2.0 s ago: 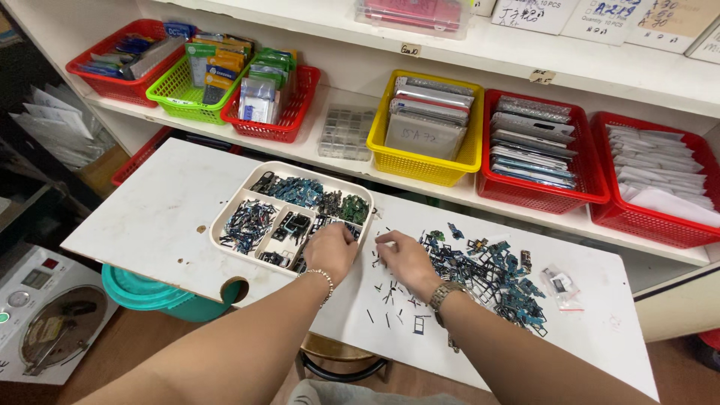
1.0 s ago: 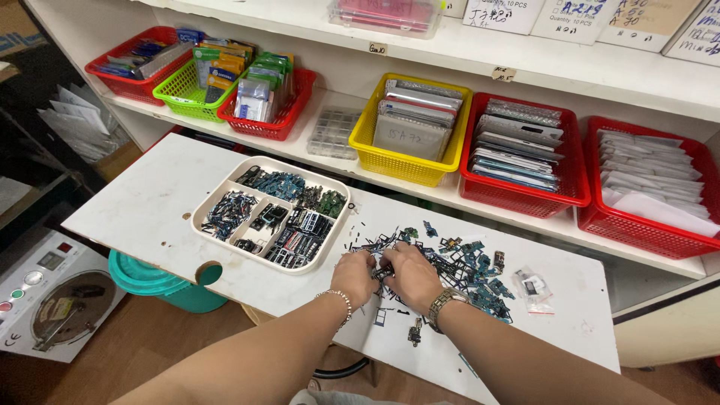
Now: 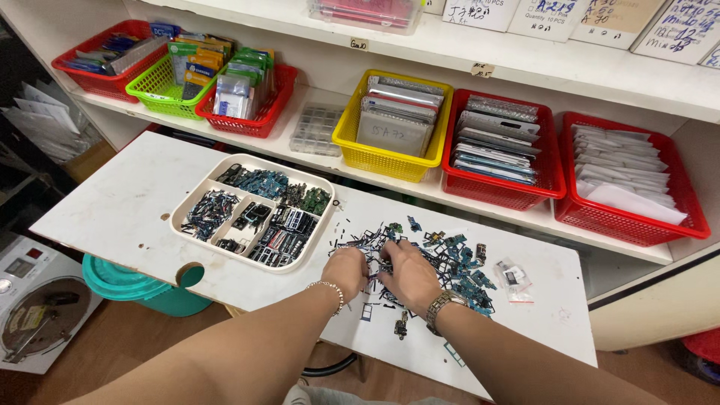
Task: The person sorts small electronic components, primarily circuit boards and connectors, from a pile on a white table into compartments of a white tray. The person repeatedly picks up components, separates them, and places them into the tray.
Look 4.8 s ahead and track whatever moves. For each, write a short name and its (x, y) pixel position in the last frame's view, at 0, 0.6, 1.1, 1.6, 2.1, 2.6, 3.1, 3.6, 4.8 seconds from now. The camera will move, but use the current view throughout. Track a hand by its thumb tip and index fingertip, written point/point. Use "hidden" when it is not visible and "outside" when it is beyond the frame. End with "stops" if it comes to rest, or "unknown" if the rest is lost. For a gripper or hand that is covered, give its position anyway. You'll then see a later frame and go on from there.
thin small phone component: hidden (374, 250) (365, 237) (290, 210) (225, 200) hidden hidden hidden hidden
left hand: (365, 282)/(363, 276) (369, 258)/(368, 260) (360, 240)/(364, 242) (287, 210)/(290, 213) (224, 200)/(225, 203) (233, 198)/(231, 197) (316, 215)/(314, 217) (356, 248)/(355, 248) (364, 241)/(364, 244)
right hand: (383, 278)/(384, 260) (387, 262)/(385, 256) (376, 231)/(365, 234) (296, 204)/(292, 205) (225, 193)/(226, 195) (238, 184)/(246, 186) (364, 218)/(365, 218) (386, 253)/(397, 237) (386, 248)/(390, 239)

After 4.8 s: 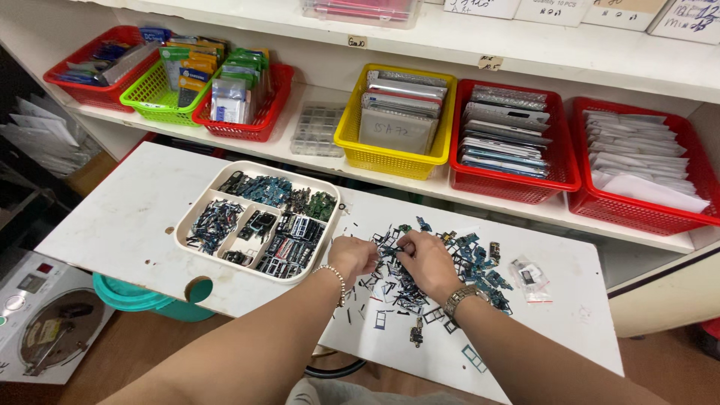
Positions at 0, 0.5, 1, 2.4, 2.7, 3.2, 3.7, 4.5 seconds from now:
small dark phone component: (390, 250) (379, 244) (312, 202) (278, 181) hidden hidden hidden hidden
left hand: (376, 248)/(376, 250) (375, 245)/(373, 251) (308, 201)/(309, 203) (276, 183)/(273, 177) (329, 201)/(329, 200) (423, 245)/(424, 242) (421, 263)/(423, 254) (433, 267)/(429, 256)
right hand: (400, 257)/(403, 247) (384, 249)/(389, 245) (311, 200)/(318, 192) (278, 188)/(283, 180) (340, 209)/(345, 202) (441, 258)/(442, 249) (453, 266)/(456, 251) (461, 262)/(460, 260)

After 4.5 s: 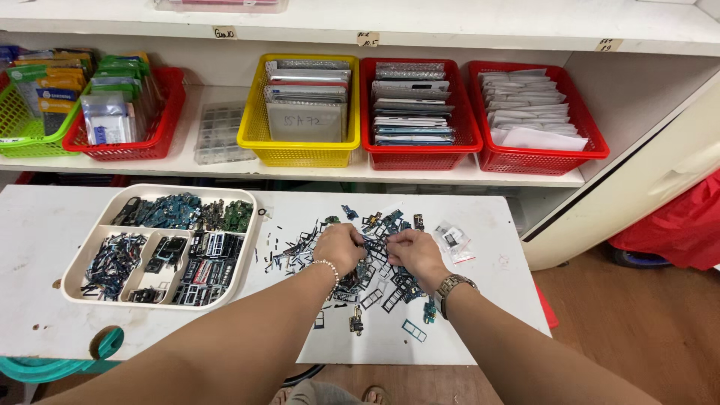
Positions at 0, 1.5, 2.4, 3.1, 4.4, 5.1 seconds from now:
black SIM card tray: (375, 243) (228, 257) hidden hidden hidden hidden
small blue circuit board: hidden hidden hidden hidden (277, 234) (173, 206)
left hand: (364, 256)/(358, 246) (227, 263)/(223, 260) (271, 252)/(268, 252) (347, 268)/(346, 270) (269, 237)/(267, 236) (170, 220)/(165, 225)
right hand: (388, 245)/(388, 243) (245, 249)/(246, 251) (281, 254)/(279, 255) (361, 275)/(375, 259) (289, 230)/(289, 235) (186, 218)/(184, 210)

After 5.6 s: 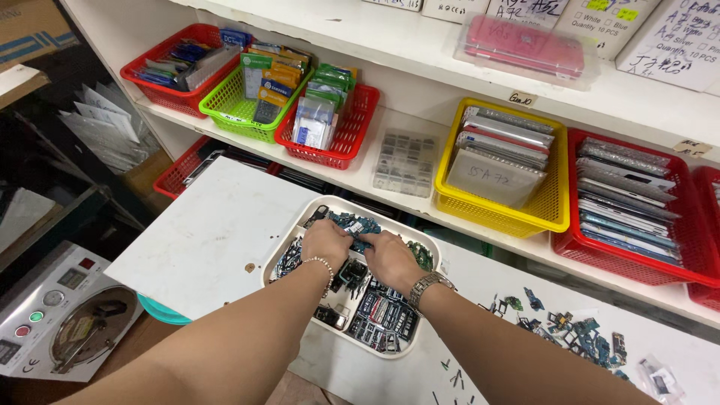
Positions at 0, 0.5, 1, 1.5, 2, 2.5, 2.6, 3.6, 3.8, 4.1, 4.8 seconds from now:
left hand: (350, 240)/(342, 237) (349, 243)/(344, 234) (343, 235)/(341, 231) (342, 238)/(340, 234) (418, 265)/(414, 265) (512, 337)/(510, 327) (519, 343)/(520, 331) (527, 334)/(523, 320) (529, 331)/(523, 315) (533, 327)/(529, 322) (508, 309)/(507, 307)
right hand: (367, 252)/(363, 237) (374, 250)/(371, 236) (368, 236)/(366, 225) (366, 242)/(358, 229) (433, 275)/(432, 264) (562, 347)/(559, 337) (562, 349)/(560, 339) (551, 348)/(555, 341) (544, 341)/(547, 336) (562, 334)/(555, 327) (547, 335)/(545, 329)

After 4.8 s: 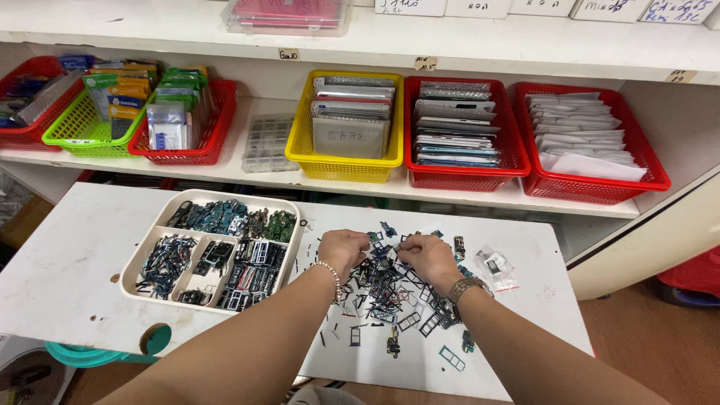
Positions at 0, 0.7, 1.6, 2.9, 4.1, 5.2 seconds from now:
blue and silver SIM card tray: hidden (387, 231) (248, 266) (259, 247) hidden hidden
left hand: (367, 243)/(368, 241) (377, 236)/(380, 235) (240, 277)/(223, 276) (254, 250)/(253, 251) (372, 279)/(361, 270) (373, 263)/(373, 260)
right hand: (396, 253)/(397, 249) (400, 228)/(395, 222) (265, 269)/(260, 267) (267, 258)/(269, 251) (402, 282)/(401, 275) (391, 284)/(397, 268)

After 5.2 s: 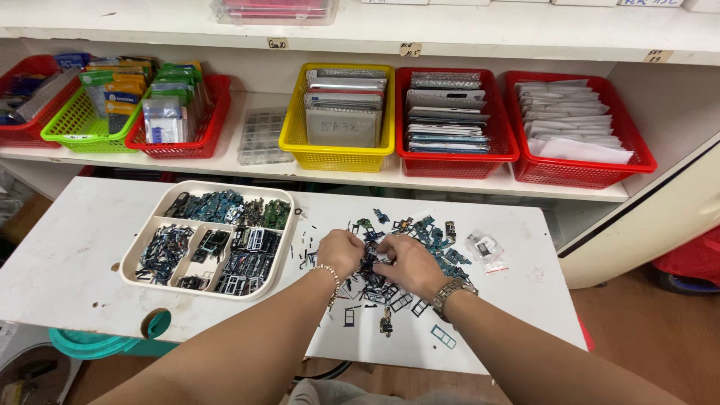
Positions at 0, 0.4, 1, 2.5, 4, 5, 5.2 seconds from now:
left hand: (362, 251)/(362, 248) (355, 274)/(348, 259) (326, 271)/(329, 262) (305, 314)/(294, 268) (335, 282)/(321, 261) (328, 256)/(331, 257) (329, 257)/(333, 259)
right hand: (378, 270)/(384, 254) (383, 262)/(388, 251) (366, 265)/(366, 252) (304, 250)/(291, 241) (344, 286)/(352, 269) (340, 245)/(333, 244) (333, 257)/(331, 251)

